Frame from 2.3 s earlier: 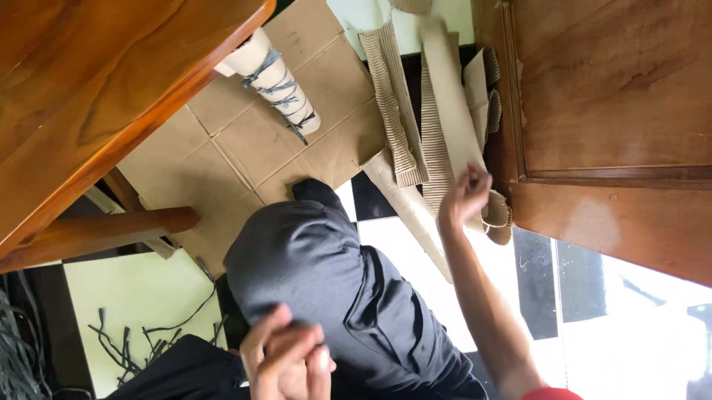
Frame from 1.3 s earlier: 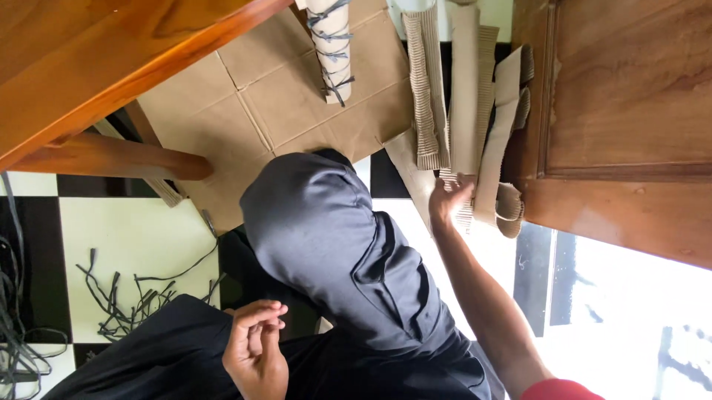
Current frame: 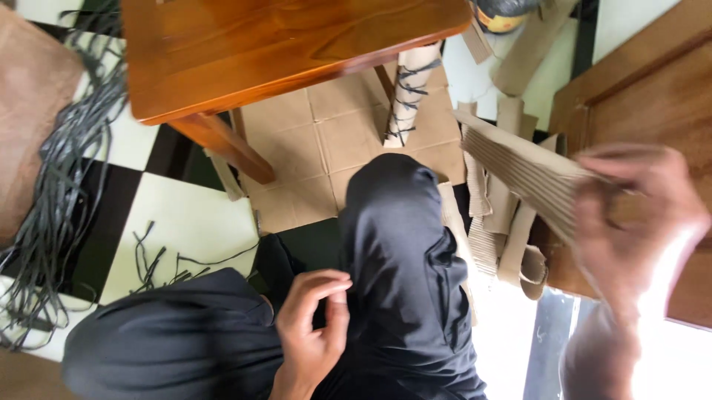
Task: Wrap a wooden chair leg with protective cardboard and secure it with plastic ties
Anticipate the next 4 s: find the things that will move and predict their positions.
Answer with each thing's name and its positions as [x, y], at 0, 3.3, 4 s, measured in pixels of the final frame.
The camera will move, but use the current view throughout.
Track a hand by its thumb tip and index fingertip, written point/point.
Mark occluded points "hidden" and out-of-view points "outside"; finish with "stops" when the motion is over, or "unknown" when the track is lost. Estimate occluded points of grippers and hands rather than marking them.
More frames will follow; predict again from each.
corrugated cardboard wrap: [534, 178] [241, 200] [281, 173]
left hand: [341, 296]/[346, 284] [213, 170]/[214, 150] [270, 167]/[264, 154]
right hand: [588, 180]/[595, 165] [394, 112]/[384, 108] [281, 167]/[279, 156]

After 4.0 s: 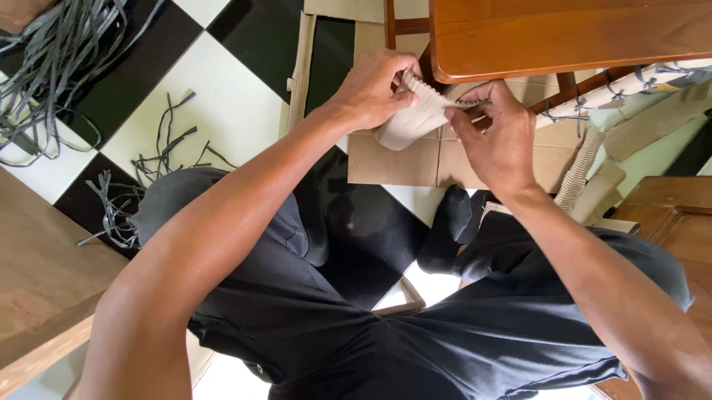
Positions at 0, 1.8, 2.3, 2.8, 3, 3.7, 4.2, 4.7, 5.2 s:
corrugated cardboard wrap: [421, 114] [406, 106] [379, 102] [397, 90] [405, 67] [374, 45] [378, 43] [382, 66] [360, 71]
gray plastic tie: [219, 156] [219, 156] [219, 156] [219, 156] [219, 156] [219, 156] [219, 156] [219, 156] [233, 148]
small low wooden stool: [407, 298] hidden hidden hidden [390, 293] stops
right hand: [451, 114]/[465, 102] [411, 92]/[460, 83] [386, 107]/[415, 107] [407, 86]/[461, 90] [417, 54]/[472, 62] [391, 1]/outside outside [408, 17]/[406, 17] [389, 48]/[416, 37]

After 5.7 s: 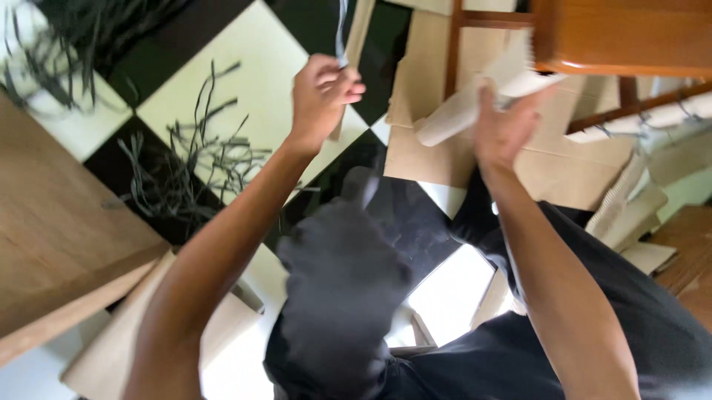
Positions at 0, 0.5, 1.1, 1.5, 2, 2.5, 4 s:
corrugated cardboard wrap: [481, 98] [515, 111] [528, 108] [513, 109] [515, 125] [515, 125] [550, 114]
gray plastic tie: [342, 61] [494, 84] [503, 91] [508, 89] [501, 101] [502, 121] [505, 85]
left hand: [353, 76]/[346, 74] [511, 86]/[500, 82] [504, 76]/[496, 81] [498, 68]/[492, 76] [507, 57]/[496, 61] [504, 64]/[510, 59] [499, 29]/[494, 51]
right hand: [487, 86]/[548, 75] [490, 98]/[542, 82] [529, 116]/[536, 110] [563, 93]/[547, 99] [546, 71]/[540, 74] [565, 71]/[554, 70] [535, 104]/[547, 97]

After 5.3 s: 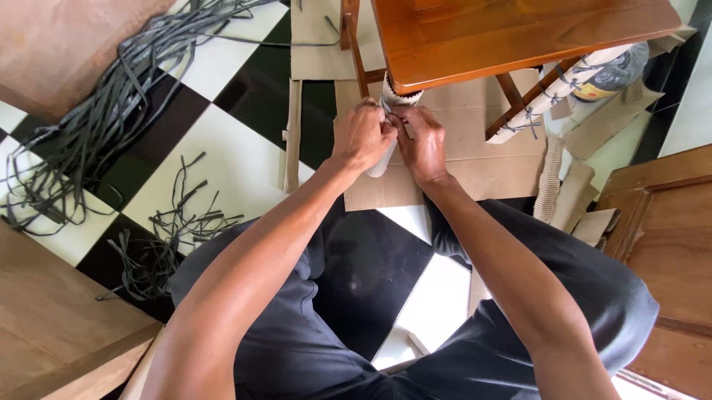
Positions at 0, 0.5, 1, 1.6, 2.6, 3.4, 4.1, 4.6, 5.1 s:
gray plastic tie: [389, 112] [399, 111] [397, 117] [404, 107] [386, 116] [392, 110] [390, 111] stops
left hand: [388, 128]/[382, 129] [395, 132]/[390, 135] [382, 117]/[391, 109] [391, 115]/[387, 120] [379, 111]/[378, 114] [364, 99]/[362, 104] [371, 100]/[369, 100] [364, 99]/[363, 101] [367, 100]/[363, 100]
right hand: [391, 116]/[390, 116] [389, 123]/[384, 126] [392, 121]/[387, 118] [397, 121]/[393, 121] [391, 121]/[390, 120] [421, 120]/[413, 123] [406, 117]/[400, 119] [410, 119]/[402, 122] [404, 116]/[400, 117]

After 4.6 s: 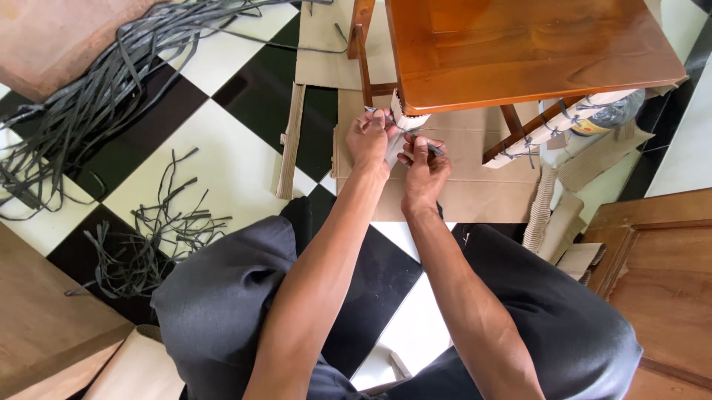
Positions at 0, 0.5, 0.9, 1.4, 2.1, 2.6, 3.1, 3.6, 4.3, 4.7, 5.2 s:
gray plastic tie: [400, 131] [398, 133] [403, 128] [402, 130] [401, 135] [400, 128] [405, 122] [406, 120] [404, 125] [403, 121] [414, 100]
left hand: [377, 114]/[375, 115] [381, 115]/[376, 115] [399, 131]/[396, 126] [397, 127]/[396, 128] [399, 124]/[394, 131] [398, 122]/[393, 127] [400, 121]/[397, 118] [403, 126]/[402, 125] [390, 119]/[390, 116] [389, 114]/[390, 110] [412, 155]/[389, 132]
right hand: [422, 140]/[415, 141] [418, 136]/[413, 137] [418, 136]/[419, 135] [419, 136]/[419, 137] [404, 136]/[397, 138] [409, 132]/[403, 135] [410, 125]/[404, 133] [413, 124]/[405, 134] [420, 124]/[410, 128] [426, 128]/[415, 131] [393, 142]/[388, 145]

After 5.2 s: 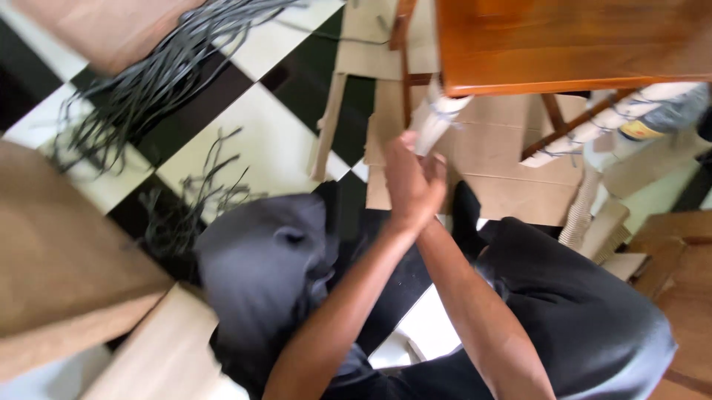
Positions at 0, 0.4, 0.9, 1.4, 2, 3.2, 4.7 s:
gray plastic tie: hidden hidden [210, 177] [210, 177] [183, 173] [359, 144] [460, 130]
left hand: [441, 159]/[420, 135] [262, 326]/[266, 317] [233, 222]/[221, 210] [220, 187]/[200, 181] [200, 189]/[188, 186] [333, 180]/[341, 156] [426, 116]/[427, 106]
right hand: [422, 146]/[417, 149] [312, 198]/[303, 193] [286, 210]/[279, 199] [295, 204]/[290, 191] [289, 199]/[283, 188] [371, 173]/[352, 151] [461, 128]/[452, 127]

